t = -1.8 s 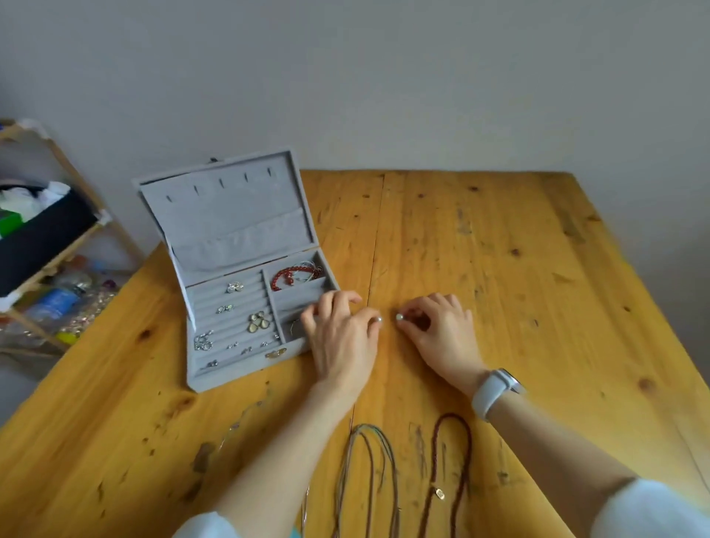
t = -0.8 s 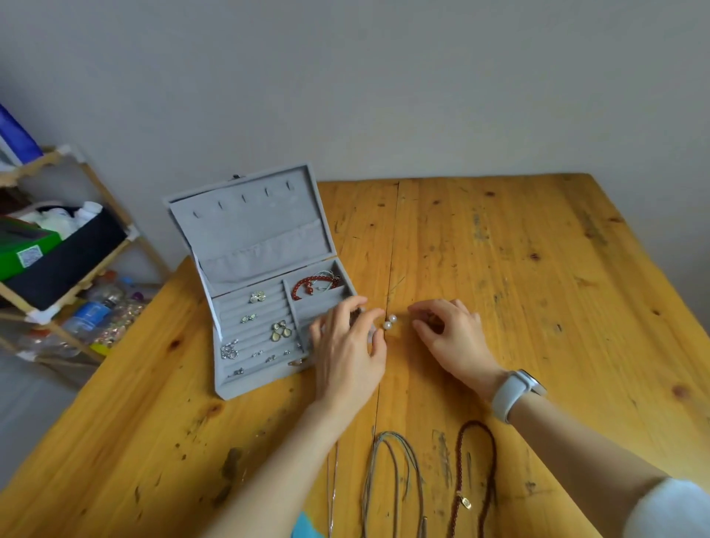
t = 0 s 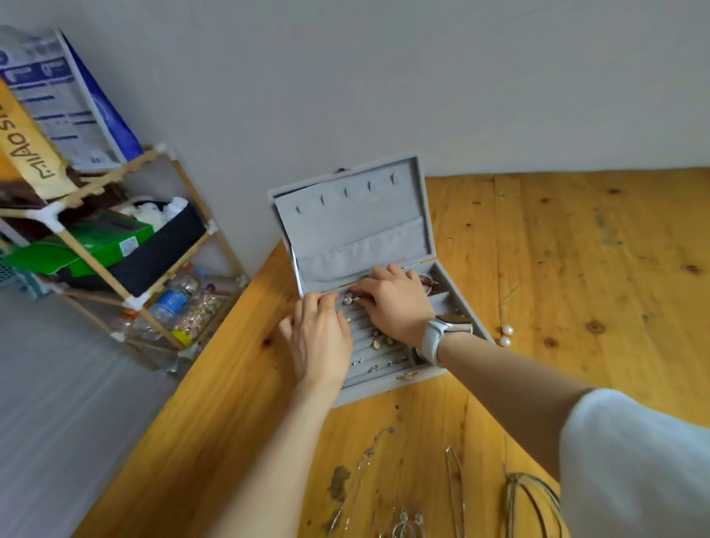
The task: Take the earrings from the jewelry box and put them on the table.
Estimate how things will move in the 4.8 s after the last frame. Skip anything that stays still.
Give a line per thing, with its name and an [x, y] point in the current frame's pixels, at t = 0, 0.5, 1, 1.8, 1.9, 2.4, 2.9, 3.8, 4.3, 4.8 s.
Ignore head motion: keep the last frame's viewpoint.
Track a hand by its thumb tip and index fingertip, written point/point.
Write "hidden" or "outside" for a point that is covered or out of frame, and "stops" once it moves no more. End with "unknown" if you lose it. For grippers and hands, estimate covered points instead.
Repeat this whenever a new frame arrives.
ornate metal stud earring: [347, 300] [350, 297] [418, 312] [552, 341] [553, 341] [550, 342] [544, 342] stops
ornate metal stud earring: [355, 297] [369, 286] [481, 276] [556, 342] stops
small crystal stud earring: [342, 323] [342, 323] [342, 323] [342, 323] [342, 323] [342, 323] [342, 323] [343, 323] [372, 335] [593, 360]
small crystal stud earring: [350, 321] [350, 321] [350, 321] [350, 321] [350, 321] [350, 321] [356, 317] [367, 310] [500, 310] [629, 355]
left hand: [337, 314]/[334, 293] [343, 309]/[346, 296] [349, 287]/[347, 283] [548, 335]/[545, 329] [547, 347]/[546, 339] [541, 348]/[543, 339] [349, 329]/[355, 316] [341, 319]/[342, 315] [372, 339]/[368, 337] [596, 347]/[591, 344]
right hand: [359, 290]/[350, 279] [375, 280]/[376, 278] [478, 276]/[483, 279] [560, 333]/[555, 330] [560, 334]/[555, 329] [568, 331]/[560, 324] [430, 301]/[414, 294] [368, 305]/[364, 306] [493, 309]/[495, 312] [627, 351]/[622, 351]

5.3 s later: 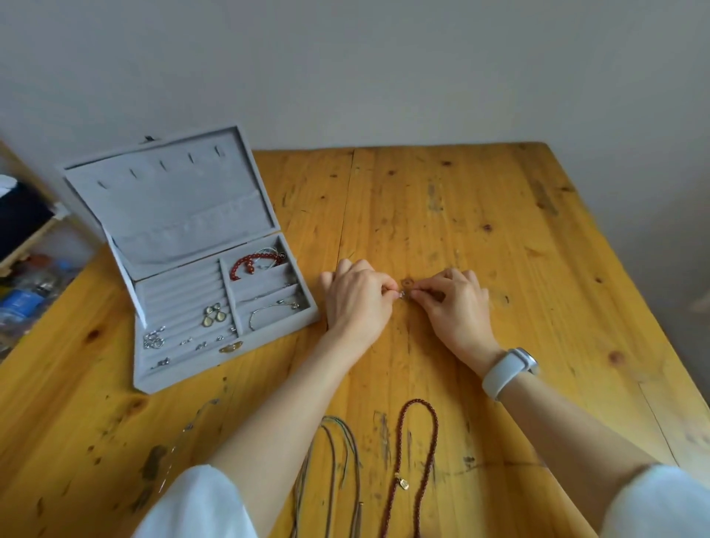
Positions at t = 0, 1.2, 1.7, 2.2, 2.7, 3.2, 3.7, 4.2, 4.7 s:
silver dangle earring: [148, 340] [148, 340] [162, 335] [259, 344] [370, 354] [434, 307] [434, 304] stops
silver dangle earring: [158, 339] [158, 339] [169, 332] [233, 316] [406, 353] [444, 305] stops
left hand: [399, 282]/[397, 279] [128, 335]/[138, 320] [151, 320]/[158, 314] [145, 324]/[156, 308] [371, 333]/[377, 336] [438, 279]/[438, 279] [361, 272]/[368, 260] [163, 323]/[157, 308] [186, 312]/[187, 306]
right hand: [412, 284]/[409, 278] [169, 312]/[160, 308] [166, 313]/[172, 310] [247, 301]/[248, 302] [403, 337]/[398, 337] [450, 294]/[447, 294] [415, 273]/[404, 268] [225, 295]/[217, 284] [215, 305]/[220, 302]

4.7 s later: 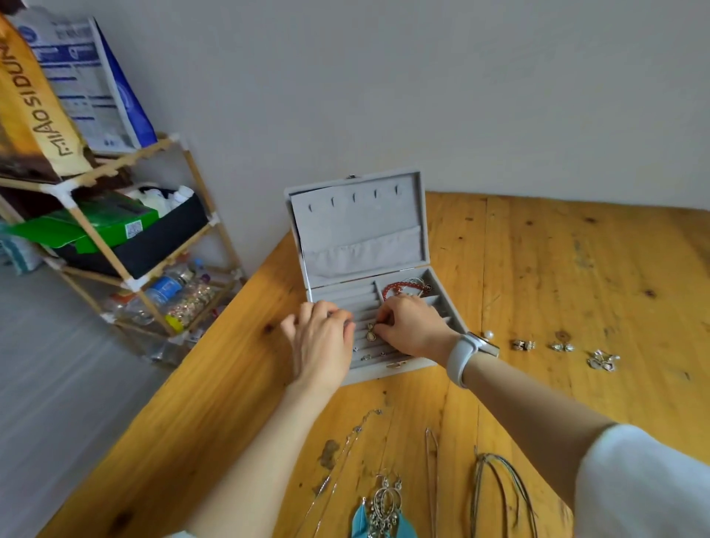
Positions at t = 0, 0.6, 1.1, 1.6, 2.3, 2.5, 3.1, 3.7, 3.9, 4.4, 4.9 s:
gold teardrop earring: [357, 329] [374, 320] [610, 480] [649, 393] [654, 368] stops
gold teardrop earring: [371, 333] [438, 321] [696, 502] [686, 399] [671, 371] stops
tiny silver stud earring: hidden hidden hidden hidden hidden hidden hidden [350, 347] [351, 351] [348, 347] [418, 344]
tiny silver stud earring: hidden hidden hidden hidden hidden hidden hidden [356, 347] [393, 349] [502, 369] [543, 384]
left hand: [349, 324]/[349, 319] [370, 307]/[380, 309] [618, 462]/[622, 463] [657, 368]/[656, 373] [648, 330]/[648, 322] [594, 346]/[601, 338] [315, 353]/[319, 343] [345, 356]/[353, 347] [346, 361]/[353, 352] [352, 342]/[352, 347] [416, 335]/[415, 339]
right hand: [375, 323]/[376, 320] [437, 311]/[443, 315] [685, 494]/[702, 498] [670, 381]/[683, 386] [707, 347]/[684, 336] outside/[688, 346] [373, 331]/[359, 325] [360, 339]/[360, 343] [394, 341]/[394, 345] [497, 368]/[499, 371] [536, 381]/[538, 384]

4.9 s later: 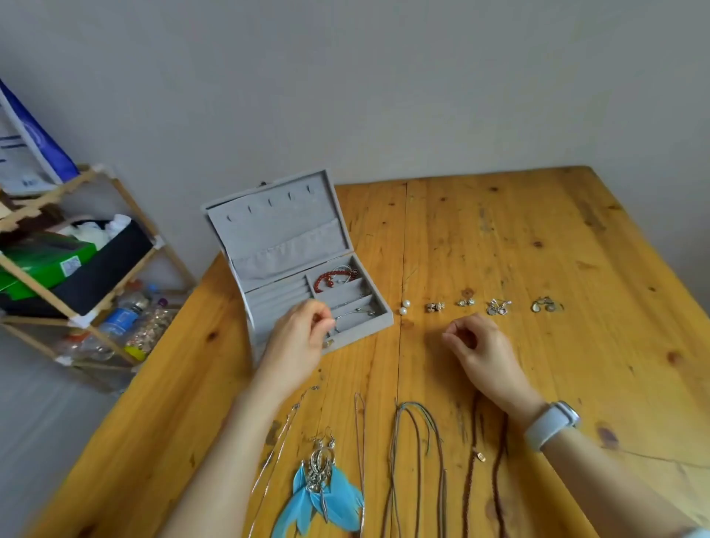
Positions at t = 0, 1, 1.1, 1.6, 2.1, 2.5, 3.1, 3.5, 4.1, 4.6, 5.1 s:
tiny silver stud earring: [334, 322] [425, 329] stops
tiny silver stud earring: [444, 335] [431, 331] stops
small dark stud earring: [272, 356] [272, 356] [272, 356] [272, 356] [272, 356] [262, 353] [270, 351] [273, 355] [270, 354] [350, 317] [467, 330]
small dark stud earring: [275, 354] [275, 354] [275, 354] [280, 350] [285, 346] [274, 356] [305, 324] [322, 317] [335, 319] [398, 316] [476, 332]
left hand: [333, 315]/[333, 318] [421, 331]/[424, 317] [421, 330]/[423, 313] [354, 303]/[355, 290] [270, 348]/[269, 344] [260, 345]/[262, 340] [277, 346]/[268, 345] [271, 343]/[265, 345] [270, 341]/[262, 336] [346, 312]/[340, 319] [467, 326]/[460, 330]
right hand: [442, 334]/[443, 337] [436, 326]/[433, 324] [436, 326]/[432, 324] [427, 317]/[418, 313] [284, 336]/[277, 337] [269, 349]/[270, 352] [303, 319]/[300, 324] [320, 314]/[320, 319] [333, 316]/[335, 320] [394, 318]/[395, 320] [479, 337]/[482, 334]

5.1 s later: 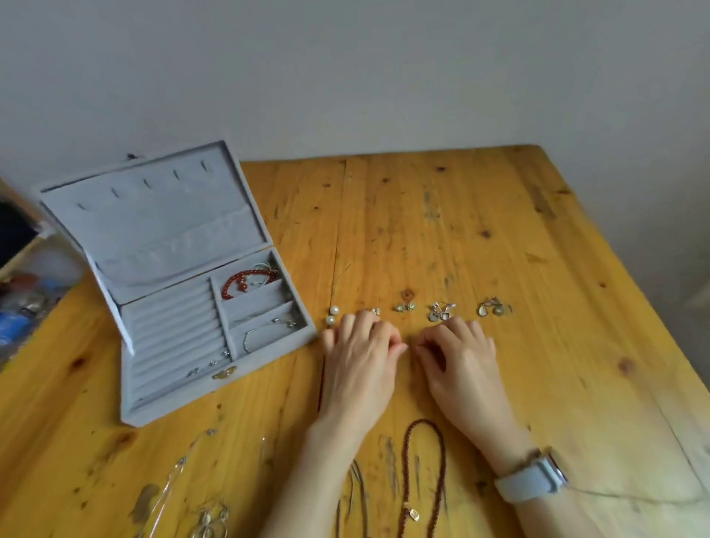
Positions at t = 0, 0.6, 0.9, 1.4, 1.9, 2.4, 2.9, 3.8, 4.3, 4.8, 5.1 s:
tiny stud earring: [191, 373] [191, 373] [191, 373] [192, 373] [194, 372] [195, 372] [366, 334] [448, 343] stops
tiny stud earring: [196, 369] [196, 369] [196, 369] [196, 370] [196, 371] [195, 372] [365, 337] [454, 341] [467, 343] [461, 346] [458, 347]
left hand: [404, 339]/[396, 342] [397, 355]/[398, 345] [388, 348]/[396, 333] [291, 331]/[295, 314] [160, 355]/[161, 340] [147, 358]/[148, 346] [271, 346]/[277, 338] [414, 391]/[413, 366] [415, 392]/[412, 366] [346, 356]/[353, 339] [202, 363]/[208, 352]
right hand: [419, 348]/[422, 345] [415, 343]/[418, 342] [409, 342]/[407, 340] [346, 337]/[339, 331] [186, 357]/[169, 353] [191, 358]/[192, 364] [368, 336]/[366, 342] [456, 337]/[455, 336] [475, 341]/[466, 336] [405, 320]/[394, 312] [249, 336]/[236, 332]

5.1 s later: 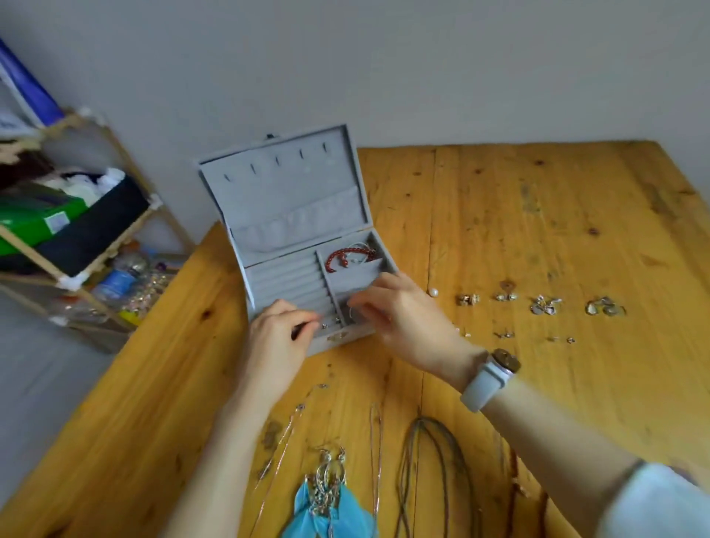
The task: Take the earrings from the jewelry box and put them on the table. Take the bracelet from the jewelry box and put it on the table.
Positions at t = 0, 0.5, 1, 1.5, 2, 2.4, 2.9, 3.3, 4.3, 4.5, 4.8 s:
small silver stud earring: [323, 325] [325, 325] [321, 325] [326, 308] [589, 347] [600, 342] [603, 339] hidden hidden hidden hidden
small silver stud earring: [337, 319] [331, 319] [332, 319] [371, 296] [630, 329] [617, 335] [611, 341] [613, 340] hidden hidden hidden
left hand: [314, 325]/[318, 317] [322, 323]/[331, 319] [328, 325]/[323, 325] [325, 306]/[323, 308] [582, 344]/[595, 345] [598, 339]/[594, 334] [599, 341]/[595, 328] [589, 333]/[598, 317] [337, 250]/[329, 252] [338, 253]/[326, 251] [334, 252]/[334, 254]
right hand: [363, 305]/[348, 300] [337, 307]/[332, 311] [336, 315]/[339, 319] [370, 291]/[368, 297] [627, 331]/[619, 324] [620, 336]/[611, 335] [614, 335]/[600, 330] [644, 331]/[619, 316] [374, 237]/[372, 236] [368, 239]/[370, 236] [369, 244]/[367, 238]

